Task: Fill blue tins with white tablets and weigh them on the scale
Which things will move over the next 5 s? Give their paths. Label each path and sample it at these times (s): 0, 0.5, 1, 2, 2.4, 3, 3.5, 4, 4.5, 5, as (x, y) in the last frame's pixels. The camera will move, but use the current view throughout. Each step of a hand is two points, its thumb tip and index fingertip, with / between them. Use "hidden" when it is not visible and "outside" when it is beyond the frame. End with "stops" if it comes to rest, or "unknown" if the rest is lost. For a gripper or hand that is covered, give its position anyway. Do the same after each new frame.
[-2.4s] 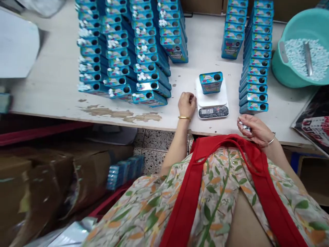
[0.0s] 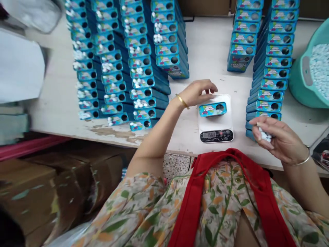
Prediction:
blue tin: (212, 109) (212, 109) (212, 109) (212, 109) (207, 106) (215, 105) (215, 108) (236, 78) (239, 68) (239, 68)
blue tin: (172, 65) (172, 65) (172, 65) (172, 65) (172, 65) (172, 65) (172, 65) (172, 65) (172, 56) (215, 94)
handful of white tablets: (264, 135) (248, 135) (248, 120) (239, 153) (239, 153) (237, 151) (236, 145) (233, 146) (234, 141) (240, 142)
left hand: (213, 97)/(215, 93) (215, 100)/(216, 103) (208, 104)/(210, 105) (204, 124)/(205, 105) (209, 119)/(201, 104) (213, 116)/(206, 99) (217, 119)/(207, 95) (234, 87)/(233, 71) (206, 63)/(191, 54) (211, 94)/(210, 91)
right hand: (256, 123)/(251, 125) (239, 127)/(231, 131) (242, 116)/(239, 123) (231, 141)/(234, 150) (233, 142)/(234, 150) (231, 141)/(229, 144) (230, 136)/(226, 137) (228, 136)/(225, 138) (230, 132)/(227, 135) (236, 134)/(234, 134)

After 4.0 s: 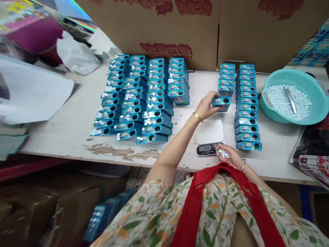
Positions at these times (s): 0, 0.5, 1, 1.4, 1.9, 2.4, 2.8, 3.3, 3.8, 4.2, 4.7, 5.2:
blue tin: (222, 103) (223, 96) stops
blue tin: (178, 96) (177, 91) (208, 113) (208, 119) (209, 127) stops
handful of white tablets: (224, 154) (225, 150) (231, 152) (231, 154) (231, 154) (231, 154) (226, 150) (231, 155) (232, 155) (230, 152) stops
left hand: (221, 109)/(219, 99) (200, 94)/(190, 89) (205, 114)/(204, 112) (221, 138)/(222, 132) (236, 159)/(235, 157) (227, 153)/(229, 152) (214, 121)/(215, 121) (194, 125)/(194, 118) (203, 128)/(205, 118) (214, 133)/(215, 123) (224, 153)/(223, 153) (210, 126)/(210, 123)
right hand: (219, 144)/(217, 149) (220, 142)/(219, 146) (226, 145)/(224, 145) (228, 145)/(226, 145) (233, 150)/(227, 146) (227, 147)/(226, 144) (224, 143)/(221, 142) (229, 148)/(224, 146) (230, 150)/(225, 147) (228, 146)/(222, 143) (227, 146)/(223, 141) (226, 146)/(221, 144)

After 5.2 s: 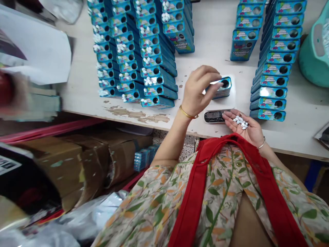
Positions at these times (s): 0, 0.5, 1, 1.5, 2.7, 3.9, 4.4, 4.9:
blue tin: (220, 87) (220, 87) (219, 87) (243, 53) stops
handful of white tablets: (241, 122) (241, 128) (240, 129) (239, 127) (241, 124) (246, 130) (243, 130) (240, 122)
left hand: (220, 83)/(221, 80) (191, 90)/(195, 73) (214, 97)/(214, 76) (191, 86)/(192, 79) (220, 38)/(211, 23) (240, 129)/(242, 125) (237, 127)/(237, 126) (231, 120)/(232, 121)
right hand: (239, 113)/(232, 111) (237, 118)/(235, 121) (236, 119)/(234, 122) (235, 121)/(231, 120) (235, 116)/(231, 117) (242, 118)/(240, 117) (237, 122)/(236, 120) (234, 110)/(233, 108)

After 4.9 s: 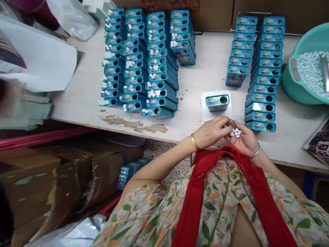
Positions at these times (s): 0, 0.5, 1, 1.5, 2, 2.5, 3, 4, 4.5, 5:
handful of white tablets: (236, 132) (235, 128) (240, 142) (236, 139) (236, 137) (238, 141) (239, 135) (235, 135) (238, 133) (240, 139)
left hand: (228, 131)/(229, 131) (223, 100)/(227, 99) (235, 142)/(235, 141) (226, 116)/(226, 117) (223, 101)/(220, 98) (195, 106)/(194, 103) (229, 136)/(232, 127) (231, 135)/(231, 134) (224, 101)/(226, 102) (220, 95)/(221, 91)
right hand: (231, 122)/(230, 120) (232, 120)/(226, 115) (235, 132)/(231, 130) (232, 130)/(227, 127) (233, 130)/(227, 127) (233, 135)/(231, 130) (236, 125)/(230, 121) (229, 122)/(226, 121) (232, 119)/(228, 119) (236, 126)/(234, 133)

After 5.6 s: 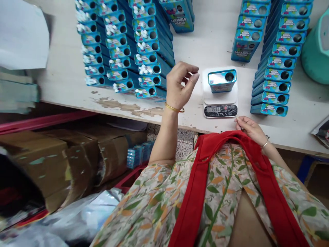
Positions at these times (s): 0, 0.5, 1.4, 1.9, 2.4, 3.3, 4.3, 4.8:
blue tin: (222, 80) (222, 80) (222, 80) (222, 80) (244, 56) (249, 54) (245, 51) (245, 51)
blue tin: (179, 14) (179, 14) (179, 14) (179, 14) (179, 14) (179, 14) (181, 5) (211, 75)
left hand: (197, 76)/(197, 72) (211, 80)/(209, 73) (190, 73)/(191, 66) (205, 85)/(204, 68) (242, 65)/(246, 48) (249, 62)/(255, 45) outside/(194, 10) (218, 72)/(215, 75)
right hand: (237, 117)/(236, 122) (239, 65)/(238, 63) (236, 111)/(234, 112) (235, 109)/(233, 111) (232, 113)/(228, 117) (238, 101)/(238, 92) (224, 107)/(222, 106) (228, 120)/(228, 121)

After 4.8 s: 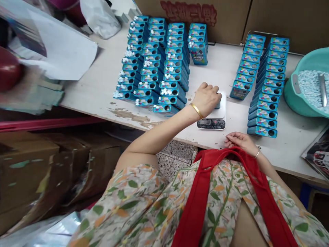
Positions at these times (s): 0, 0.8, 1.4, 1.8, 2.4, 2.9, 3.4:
blue tin: (216, 101) (211, 99) (211, 99) (214, 99) (241, 95) (238, 95) (238, 95)
blue tin: (198, 52) (198, 52) (198, 52) (198, 52) (198, 52) (201, 54) (215, 102)
left hand: (221, 99)/(219, 101) (190, 110)/(190, 106) (216, 112)/(211, 91) (217, 106)/(215, 90) (240, 97)/(242, 85) (214, 52)/(207, 55) (218, 101)/(214, 103)
right hand: (228, 137)/(227, 138) (218, 107)/(225, 110) (215, 86)/(222, 95) (226, 89)/(230, 99) (243, 123)/(243, 132) (240, 121)/(239, 130) (231, 133)/(233, 137)

